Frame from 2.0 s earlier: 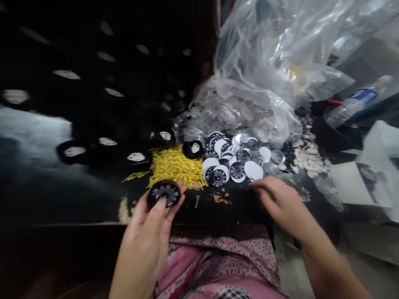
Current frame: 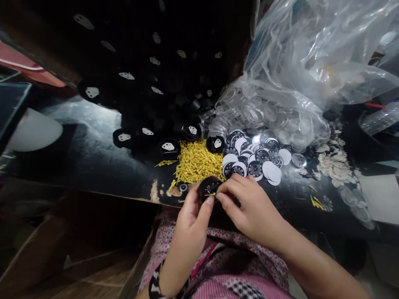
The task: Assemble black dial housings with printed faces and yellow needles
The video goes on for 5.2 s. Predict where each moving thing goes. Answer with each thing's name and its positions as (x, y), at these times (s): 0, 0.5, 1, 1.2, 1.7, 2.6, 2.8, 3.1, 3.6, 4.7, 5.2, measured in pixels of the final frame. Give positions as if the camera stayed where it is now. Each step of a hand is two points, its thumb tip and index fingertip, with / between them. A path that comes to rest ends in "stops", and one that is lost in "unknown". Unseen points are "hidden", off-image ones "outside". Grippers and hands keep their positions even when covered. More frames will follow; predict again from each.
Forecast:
black round dial housing: (210, 189) (212, 195) (214, 187) (213, 184) (221, 181) (229, 179) (233, 186) (218, 197) hidden hidden hidden
black round dial housing: (169, 149) (169, 149) (169, 149) (169, 149) (169, 149) (169, 149) (169, 149) (169, 149) (169, 149) (202, 188) (223, 183)
black printed dial face: (211, 190) (213, 200) (216, 189) (214, 185) (223, 181) (229, 181) hidden hidden hidden hidden hidden
black printed dial face: hidden hidden hidden hidden hidden hidden hidden hidden hidden (243, 165) (228, 183)
yellow plastic needle: (211, 194) (215, 191) (218, 187) (220, 183) (223, 181) (229, 179) hidden hidden hidden hidden hidden
clear round plastic cover: hidden hidden hidden hidden (260, 131) (232, 175) (233, 185) hidden hidden hidden hidden
left hand: (212, 193)/(210, 180) (214, 202)/(213, 190) (214, 196)/(209, 185) (210, 192)/(211, 183) (217, 182)/(215, 174) (230, 178)/(229, 168) (239, 188)/(237, 177) (219, 204)/(219, 192) (190, 206)/(181, 179) (191, 177)/(205, 176) (219, 183)/(219, 174)
right hand: (219, 195)/(219, 201) (222, 199)/(227, 210) (222, 188)/(222, 192) (223, 185)/(223, 188) (257, 137)/(255, 132) (236, 167)/(233, 168) (234, 157)/(235, 176) (216, 174)/(220, 190) (187, 205)/(147, 197) (241, 169)/(237, 162) (231, 174)/(232, 174)

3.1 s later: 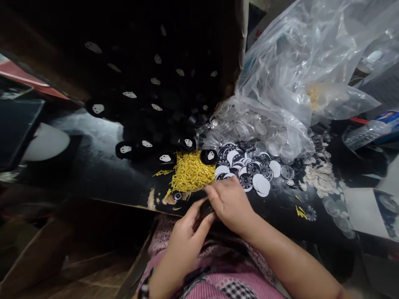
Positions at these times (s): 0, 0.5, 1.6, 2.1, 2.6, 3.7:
black round dial housing: (166, 159) (166, 159) (192, 200) (212, 195) (214, 201) (189, 196)
black printed dial face: hidden hidden (232, 177) (216, 196) (215, 203) (190, 196)
left hand: (207, 215)/(209, 202) (180, 217)/(173, 192) (182, 190)/(196, 188) (207, 196)/(209, 186) (213, 205)/(214, 192) (187, 193)/(191, 183)
right hand: (205, 188)/(209, 202) (172, 222)/(141, 211) (230, 181)/(227, 175) (219, 188)/(220, 188) (218, 198)/(224, 194) (210, 196)/(213, 199)

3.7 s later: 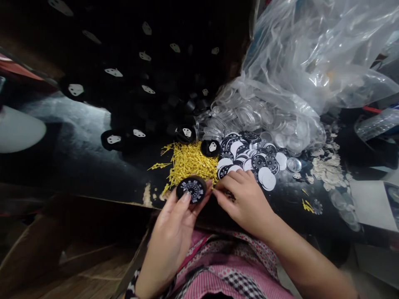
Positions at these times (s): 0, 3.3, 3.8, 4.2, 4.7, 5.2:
black round dial housing: (191, 190) hidden hidden (207, 187) (229, 192) (172, 220)
black printed dial face: (193, 191) hidden hidden (209, 187) (231, 193) hidden
yellow plastic needle: (213, 189) hidden hidden (208, 187) (229, 191) hidden
clear round plastic cover: (294, 164) (294, 164) (294, 163) (299, 163) (233, 189) hidden
right hand: (214, 190)/(217, 194) (312, 175)/(310, 166) (291, 167)/(294, 156) (297, 164)/(293, 157) (234, 180)/(228, 178) (220, 181)/(218, 189)

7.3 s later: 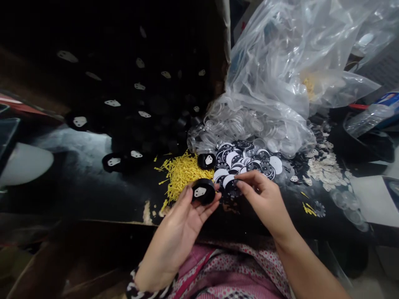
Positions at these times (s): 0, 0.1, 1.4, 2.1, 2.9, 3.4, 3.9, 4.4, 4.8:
black round dial housing: (203, 191) (208, 191) (185, 204) (204, 196) (205, 199) (214, 193) (216, 187) (215, 200) (173, 226)
black printed dial face: (234, 189) (224, 196) (187, 204) (206, 198) (207, 200) (216, 197) (217, 187) hidden hidden
yellow plastic needle: hidden hidden hidden (206, 201) (207, 203) (211, 194) (216, 185) hidden hidden
clear round plastic cover: hidden hidden hidden hidden hidden hidden (219, 183) (217, 200) hidden
left hand: (195, 186)/(204, 181) (199, 187)/(208, 181) (186, 204)/(189, 192) (208, 201)/(205, 188) (209, 205)/(207, 189) (212, 201)/(209, 187) (206, 186)/(214, 181) (222, 203)/(223, 188) (175, 233)/(183, 217)
right hand: (234, 184)/(231, 182) (230, 186)/(227, 186) (205, 196)/(206, 197) (214, 200)/(214, 206) (216, 204)/(217, 206) (226, 187)/(223, 188) (232, 171)/(223, 164) (217, 175)/(221, 192) (164, 210)/(180, 220)

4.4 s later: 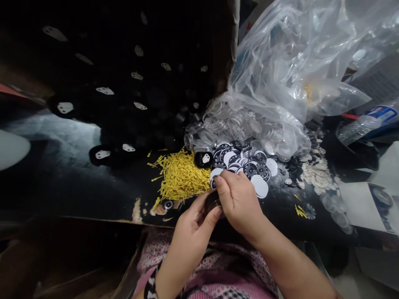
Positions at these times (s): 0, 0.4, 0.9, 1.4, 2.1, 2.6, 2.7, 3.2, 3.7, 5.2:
black round dial housing: (213, 200) (167, 226) hidden hidden hidden hidden hidden hidden hidden hidden
black round dial housing: (100, 155) (100, 155) (83, 157) (84, 188) (203, 199) (210, 215) (210, 221) (176, 216) (186, 203) (201, 195)
black printed dial face: hidden hidden (225, 186) (229, 183) (206, 203) (211, 217) (211, 223) (175, 217) (185, 204) (203, 197)
left hand: (219, 204)/(220, 189) (168, 234)/(176, 217) (101, 151)/(97, 149) (90, 183)/(100, 174) (193, 198)/(199, 186) (213, 218)/(213, 203) (210, 225)/(211, 210) (176, 213)/(177, 200) (184, 204)/(186, 192) (201, 204)/(199, 186)
right hand: (217, 175)/(218, 193) (158, 209)/(174, 220) (180, 225)/(184, 230) (234, 177)/(233, 179) (215, 195)/(210, 192) (219, 214)/(216, 204) (219, 218)/(214, 209) (206, 193)/(209, 194) (202, 196)/(208, 197) (210, 199)/(207, 198)

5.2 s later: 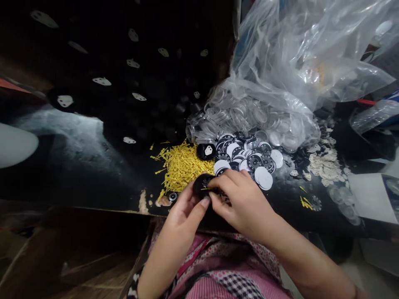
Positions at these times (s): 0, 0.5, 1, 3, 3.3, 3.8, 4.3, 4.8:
black round dial housing: (204, 187) (210, 183) (225, 181) hidden hidden hidden hidden hidden
black round dial housing: (129, 143) (129, 143) (129, 143) hidden (110, 152) (184, 184) (202, 182) (208, 192)
black printed dial face: (205, 189) (211, 183) (226, 181) hidden hidden hidden hidden hidden
black printed dial face: (231, 177) (231, 177) (231, 177) (231, 177) (231, 178) (226, 177) (212, 185) (212, 194)
yellow plastic needle: (205, 189) (212, 183) (225, 181) hidden hidden hidden hidden hidden
left hand: (204, 195)/(201, 178) (205, 181)/(205, 173) (215, 176)/(216, 173) unknown
right hand: (212, 191)/(210, 190) (246, 156)/(241, 156) (266, 137)/(263, 131) (192, 211)/(192, 215) (231, 184)/(229, 172) (225, 175)/(218, 172) (216, 178)/(214, 175) (214, 187)/(220, 183)

